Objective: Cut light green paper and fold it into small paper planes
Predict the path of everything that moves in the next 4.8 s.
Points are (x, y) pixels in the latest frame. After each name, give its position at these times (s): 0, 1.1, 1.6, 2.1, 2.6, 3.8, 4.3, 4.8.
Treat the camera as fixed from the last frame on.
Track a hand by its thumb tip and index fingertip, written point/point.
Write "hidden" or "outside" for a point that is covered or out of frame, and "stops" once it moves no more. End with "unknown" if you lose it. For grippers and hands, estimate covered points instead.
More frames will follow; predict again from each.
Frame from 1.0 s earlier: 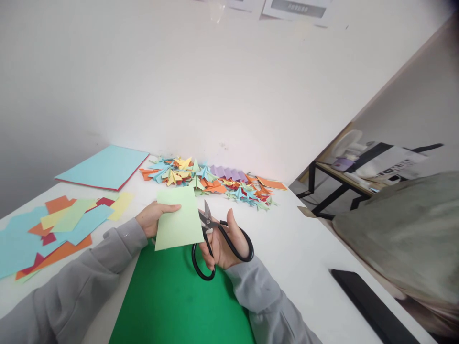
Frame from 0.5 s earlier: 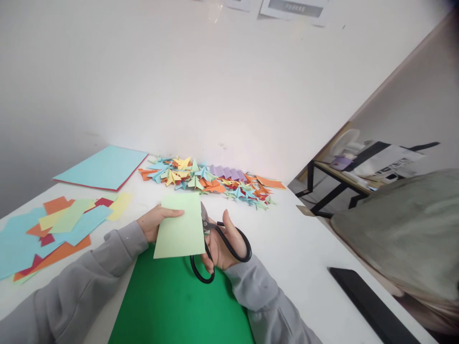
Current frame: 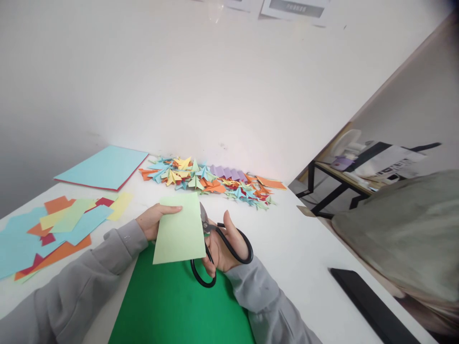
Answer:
black-handled scissors: (216, 237) (215, 236) (216, 234) (219, 231) stops
light green paper sheet: (180, 228) (179, 230) (180, 232) (182, 231) (184, 233) (186, 238) (185, 242) (186, 243)

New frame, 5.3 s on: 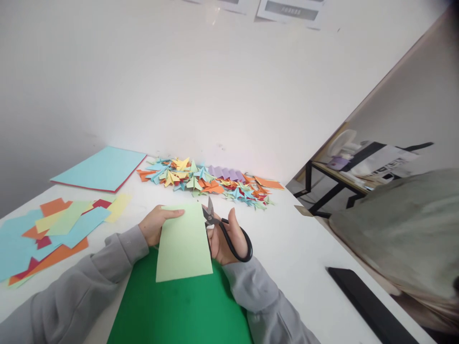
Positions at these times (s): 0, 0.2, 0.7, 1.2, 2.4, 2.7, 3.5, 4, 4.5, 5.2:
black-handled scissors: (220, 229) (221, 230) (220, 230) (221, 229) (232, 226) (235, 227) (253, 246) stops
light green paper sheet: (184, 242) (185, 242) (185, 245) (184, 245) (178, 233) (177, 226) (181, 231) (182, 230) (193, 236) (188, 249)
light green paper sheet: hidden hidden hidden hidden (198, 226) (200, 229) (204, 234) (205, 234) (212, 206) (206, 205)
left hand: (187, 214)/(190, 217) (187, 214)/(190, 218) (190, 216)/(191, 221) (189, 215)/(191, 221) (180, 210)/(179, 204) (172, 209)/(172, 202) (181, 208)/(181, 206) (180, 206)/(178, 207) (193, 224)/(195, 216) (191, 219)/(191, 204)
right hand: (226, 208)/(199, 207) (227, 207)/(198, 207) (227, 206)/(198, 207) (230, 207)/(199, 206) (226, 226)/(231, 214) (230, 230)/(236, 225) (206, 229)/(203, 235) (207, 227)/(205, 232) (226, 213)/(225, 218) (217, 215)/(219, 218)

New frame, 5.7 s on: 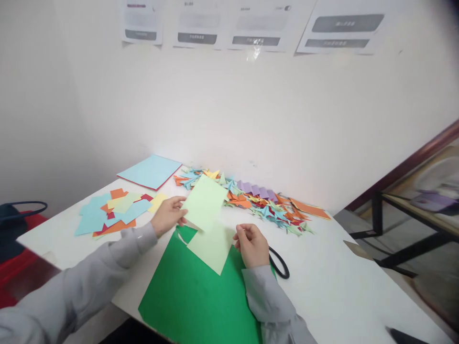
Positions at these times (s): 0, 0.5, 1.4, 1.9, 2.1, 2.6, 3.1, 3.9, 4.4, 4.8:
light green paper sheet: (212, 247) (211, 244) (225, 229) (219, 223) (225, 223) (228, 220) (234, 219) (218, 220) (215, 221) (214, 218)
light green paper sheet: (204, 203) (168, 205) stops
left hand: (188, 211)/(188, 200) (155, 209)/(155, 197) (213, 236)/(218, 236) (211, 211)/(212, 207) (211, 216)/(208, 211) (212, 217)/(207, 215) (220, 219)/(214, 220) (207, 227)/(210, 220) (202, 232)/(208, 223) (205, 231)/(208, 223)
right hand: (236, 224)/(238, 229) (224, 235)/(225, 227) (236, 237)/(229, 221) (234, 227)/(233, 224) (238, 225)/(241, 222) (238, 226)/(238, 223) (243, 224)/(243, 222) (246, 221)/(240, 216) (222, 240)/(224, 227) (222, 237)/(225, 231)

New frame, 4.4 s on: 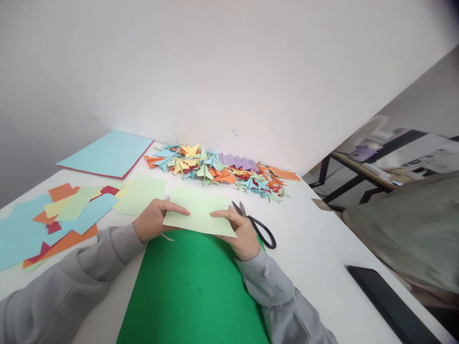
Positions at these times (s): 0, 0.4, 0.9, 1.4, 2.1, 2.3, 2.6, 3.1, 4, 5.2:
light green paper sheet: (200, 212) (199, 209) (200, 216) (199, 218) (198, 221) (198, 221) (197, 222) (196, 220) (195, 220) (205, 262)
left hand: (187, 228)/(192, 215) (190, 227)/(192, 215) (190, 213)/(189, 216) (190, 210)/(187, 205) (190, 210)/(187, 206) (190, 210)/(186, 207) (190, 211)/(185, 207) (189, 209)/(184, 206) (189, 208)/(182, 206) (202, 238)/(190, 233)
right hand: (211, 234)/(211, 216) (210, 229)/(213, 220) (210, 221)/(218, 221) (209, 224)/(216, 215) (207, 226)/(215, 220) (206, 227)/(214, 221) (205, 227)/(213, 221) (206, 226)/(211, 220) (209, 220)/(210, 224) (196, 241)/(202, 245)

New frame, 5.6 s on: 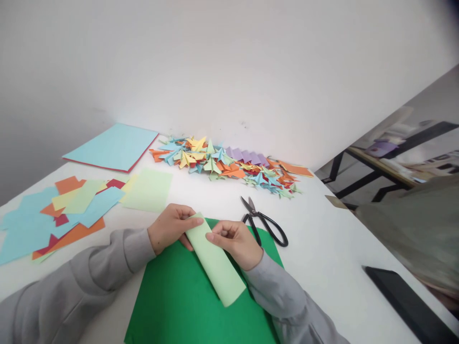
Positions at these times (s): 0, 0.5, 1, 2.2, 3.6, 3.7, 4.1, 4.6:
light green paper sheet: (214, 260) (214, 260) (215, 255) (216, 251) (221, 245) (221, 245) (217, 247) (217, 250)
left hand: (210, 221)/(202, 228) (209, 219)/(200, 227) (207, 228)/(194, 217) (207, 220)/(199, 220) (211, 218)/(207, 237) (212, 221)/(208, 237) (209, 216)/(205, 227) (201, 205)/(199, 219)
right hand: (205, 235)/(212, 241) (205, 236)/(212, 240) (206, 232)/(213, 237) (210, 228)/(216, 232) (214, 222)/(220, 228) (215, 221)/(220, 228) (212, 223)/(219, 230) (211, 226)/(218, 232)

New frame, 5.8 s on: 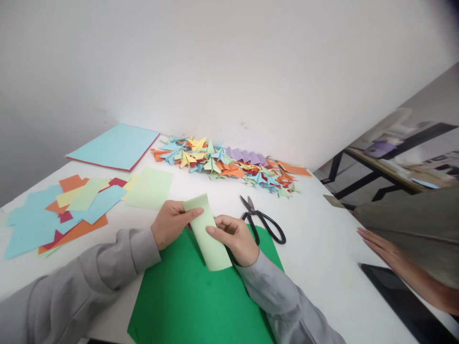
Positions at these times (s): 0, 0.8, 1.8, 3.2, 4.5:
light green paper sheet: (207, 233) (208, 227) (196, 206) (202, 220) (206, 217)
left hand: (204, 210)/(204, 218) (211, 220)/(212, 220) (201, 203)/(202, 201) (207, 215)/(207, 213) (211, 218)/(207, 232)

